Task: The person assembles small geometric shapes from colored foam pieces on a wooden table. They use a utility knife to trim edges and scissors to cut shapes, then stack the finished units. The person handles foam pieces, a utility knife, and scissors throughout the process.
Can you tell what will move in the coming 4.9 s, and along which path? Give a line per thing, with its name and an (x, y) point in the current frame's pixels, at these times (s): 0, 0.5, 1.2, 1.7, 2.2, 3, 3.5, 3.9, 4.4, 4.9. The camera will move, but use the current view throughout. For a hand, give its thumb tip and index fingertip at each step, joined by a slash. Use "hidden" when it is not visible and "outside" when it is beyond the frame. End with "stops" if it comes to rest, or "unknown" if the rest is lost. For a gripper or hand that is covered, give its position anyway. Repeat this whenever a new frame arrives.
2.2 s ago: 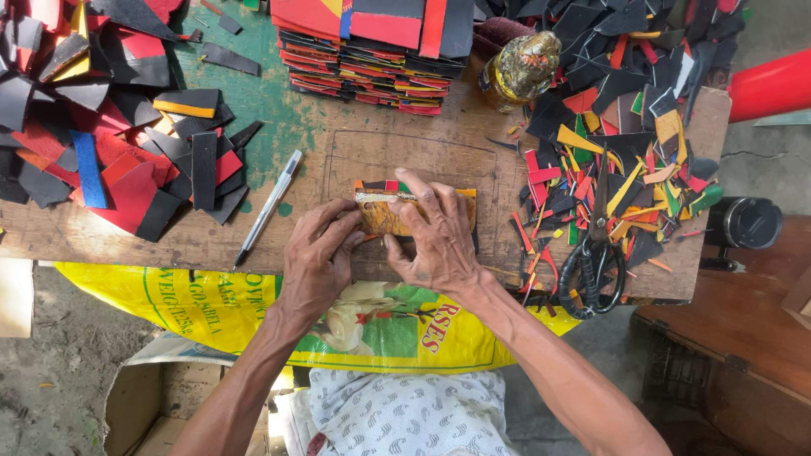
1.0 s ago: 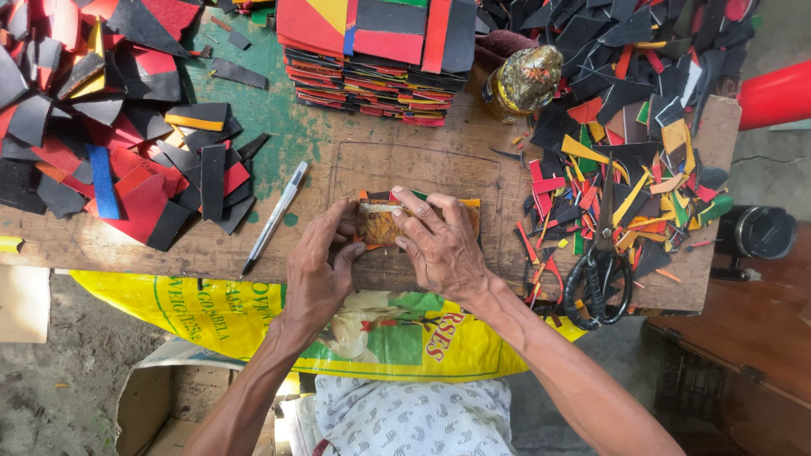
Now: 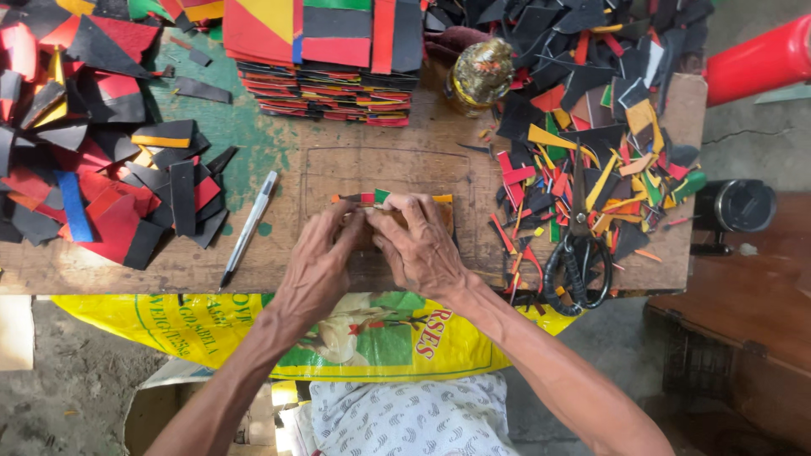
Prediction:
ochre rectangular template: (395, 224) (415, 223) (417, 225) (407, 226) (404, 224) (396, 224) (396, 224) (397, 224) (435, 217) (344, 205)
white ballpoint pen: (250, 229) (250, 229) (250, 229) (250, 229) (250, 229) (250, 229) (247, 214) (284, 196) (446, 215) (468, 224)
left hand: (337, 256)/(361, 210) (363, 247)/(408, 214) (367, 246)/(410, 215) (370, 250)/(409, 215) (360, 243)/(361, 193) (304, 248)/(302, 193) (250, 245)/(241, 238) (297, 223)/(298, 198) (447, 232)/(463, 228) (447, 235)/(458, 230)
right hand: (382, 242)/(372, 215) (458, 244)/(471, 193) (476, 235)/(459, 197) (432, 244)/(430, 217) (405, 252)/(383, 207) (402, 257)/(364, 208) (395, 252)/(366, 208) (393, 253)/(370, 206) (373, 249)/(370, 215) (365, 247)/(365, 217)

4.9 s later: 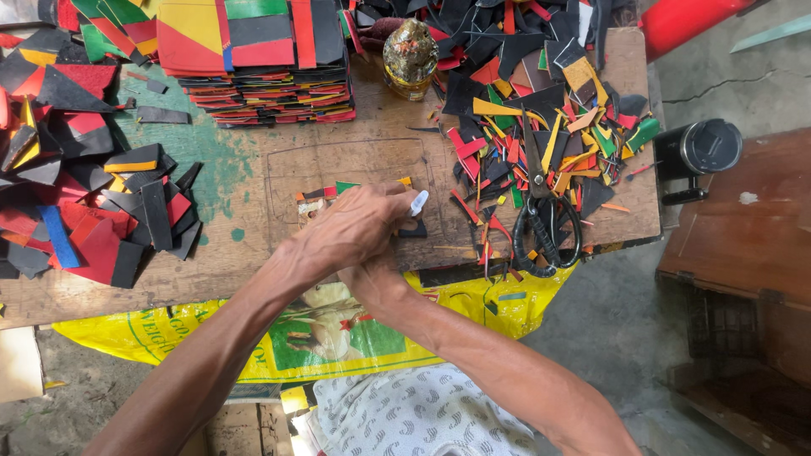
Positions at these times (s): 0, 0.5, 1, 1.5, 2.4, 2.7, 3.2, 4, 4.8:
ochre rectangular template: (314, 212) (314, 211) (310, 213) (310, 213) (308, 214) (394, 203) (396, 205) (380, 210) (354, 225)
white ballpoint pen: (417, 204) (422, 208) (418, 205) (427, 207) (422, 172) (401, 151) (383, 176) (352, 187) (227, 211)
left hand: (397, 217)/(408, 212) (401, 217)/(416, 211) (397, 219)/(414, 208) (401, 217)/(421, 205) (405, 189)/(415, 173) (395, 190)/(409, 161) (392, 209)/(387, 186) (361, 199)/(361, 188) (257, 208)/(262, 206)
right hand: (341, 249)/(337, 221) (343, 249)/(340, 224) (338, 251)/(331, 221) (335, 250)/(333, 218) (334, 244)/(339, 223) (339, 258)/(337, 220) (342, 254)/(337, 216) (350, 256)/(351, 229) (357, 254)/(323, 213)

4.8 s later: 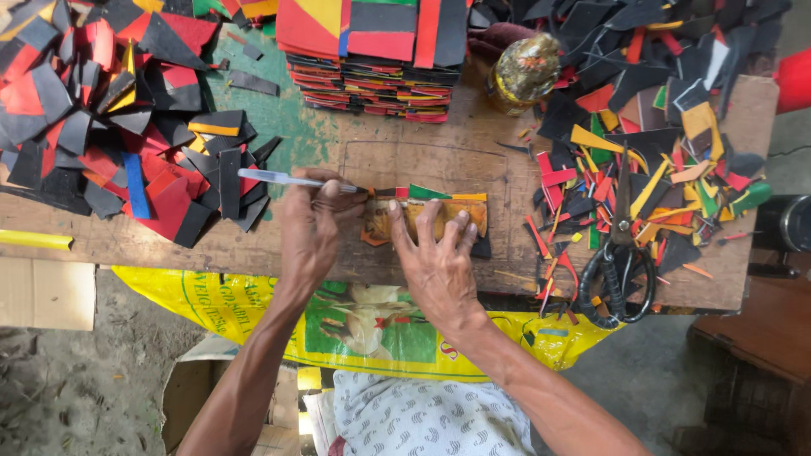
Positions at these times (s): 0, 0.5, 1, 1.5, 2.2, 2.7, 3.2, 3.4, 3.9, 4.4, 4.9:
white ballpoint pen: (302, 182) (316, 204) (357, 215) (373, 219) (385, 220) (311, 259) (327, 247) (327, 246) (324, 247) (347, 248) (346, 242)
left hand: (333, 185)/(337, 183) (346, 198)/(348, 194) (363, 218)/(369, 199) (379, 216)/(388, 198) (391, 220)/(398, 201) (332, 245)/(337, 232) (346, 239)/(346, 228) (344, 243)/(347, 228) (345, 241)/(350, 229) (351, 248)/(362, 230) (349, 250)/(363, 232)

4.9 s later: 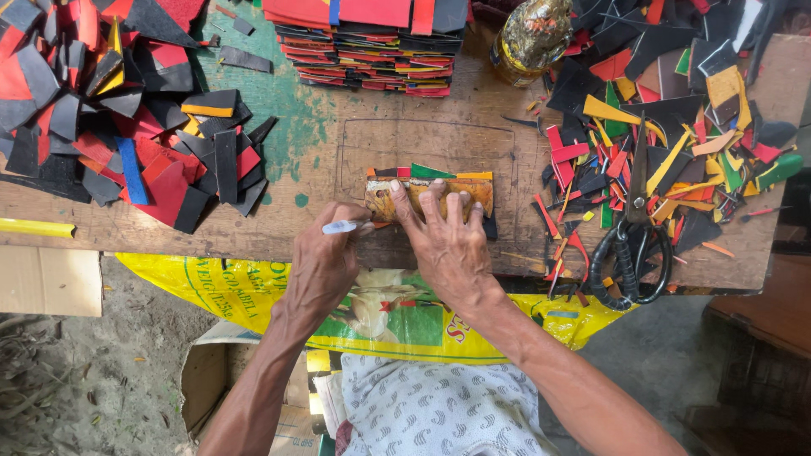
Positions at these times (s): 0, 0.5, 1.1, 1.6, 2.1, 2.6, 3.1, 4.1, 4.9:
white ballpoint pen: (347, 227) (377, 228) (383, 232) (397, 228) (434, 237) (430, 221) (442, 223) (449, 223) (461, 237)
left hand: (351, 234)/(364, 216) (377, 235)/(389, 220) (385, 242)/(400, 220) (397, 238)/(414, 221) (425, 241)/(446, 223) (433, 231)/(451, 218) (440, 238)/(464, 215) (457, 231)/(471, 220) (471, 237)/(488, 224)
right hand: (426, 232)/(397, 184) (425, 222)/(401, 184) (426, 222)/(404, 187) (452, 215)/(435, 192) (464, 211)/(444, 179) (489, 214)/(451, 173) (492, 213)/(455, 167) (493, 205)/(458, 157) (491, 204)/(456, 151)

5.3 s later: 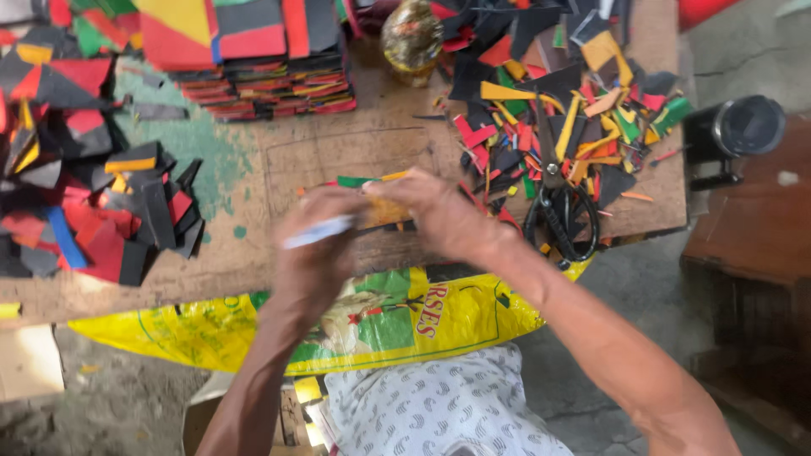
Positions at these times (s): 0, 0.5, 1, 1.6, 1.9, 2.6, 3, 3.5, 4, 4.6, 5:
ochre rectangular template: (376, 206) (319, 200) (326, 201) (348, 212) (337, 220) (472, 173) (485, 173) stops
white ballpoint pen: (321, 232) (417, 157) (440, 191) (204, 191) (196, 209) (226, 207) stops
black scissors: (553, 177) (553, 177) (553, 177) (553, 177) (553, 177) (553, 177) (562, 185) (570, 183) stops
orange and black foam piece: (310, 193) (310, 193) (310, 193) (310, 193) (310, 193) (310, 193) (310, 193) (313, 216) (318, 215) (165, 113) outside
red foam strip: (333, 190) (333, 190) (333, 190) (333, 190) (333, 190) (333, 190) (333, 190) (333, 190) (335, 207) (312, 129) outside
left hand: (366, 212)/(368, 197) (390, 206)/(418, 191) (403, 209)/(426, 197) (233, 228)/(222, 227) (223, 241)/(212, 245) (218, 245)/(209, 247) (209, 238)/(202, 232) (315, 210)/(302, 175) (315, 209)/(298, 184) (122, 96)/(120, 73) outside
right hand: (414, 216)/(364, 187) (370, 254)/(372, 225) (371, 254)/(365, 226) (381, 221)/(363, 185) (375, 221)/(359, 191) (486, 198)/(504, 156) (557, 231)/(571, 212) (490, 234)/(494, 228) (343, 218)/(323, 182) (320, 127)/(321, 101) outside

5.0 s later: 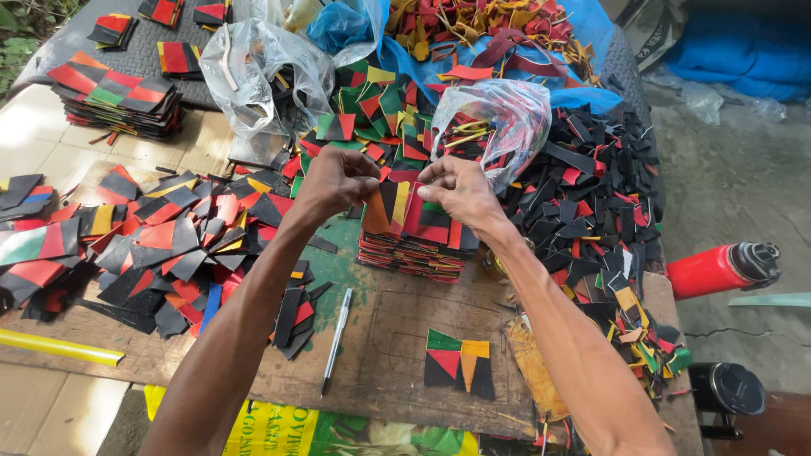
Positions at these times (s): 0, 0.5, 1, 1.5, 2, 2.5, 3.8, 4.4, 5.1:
black scissors: (594, 396) (594, 396) (594, 396) (603, 396) outside (474, 444) (603, 390) (602, 380) hidden
orange and black foam piece: (379, 209) (376, 203) (381, 349) (458, 379) (453, 383) (459, 387) (355, 201) (381, 202) (377, 200)
left hand: (376, 184)/(376, 176) (370, 177)/(373, 172) (360, 342)/(360, 319) (447, 371)/(443, 355) (465, 382)/(450, 362) (472, 385)/(457, 366) (346, 186)/(347, 170) (373, 190)/(369, 183) (374, 190)/(361, 177)
right hand: (422, 194)/(423, 180) (417, 188)/(421, 176) (635, 418)/(640, 410) (620, 453)/(617, 424) outside outside (578, 414)/(624, 408) (588, 411)/(612, 389) (455, 279)/(463, 244)

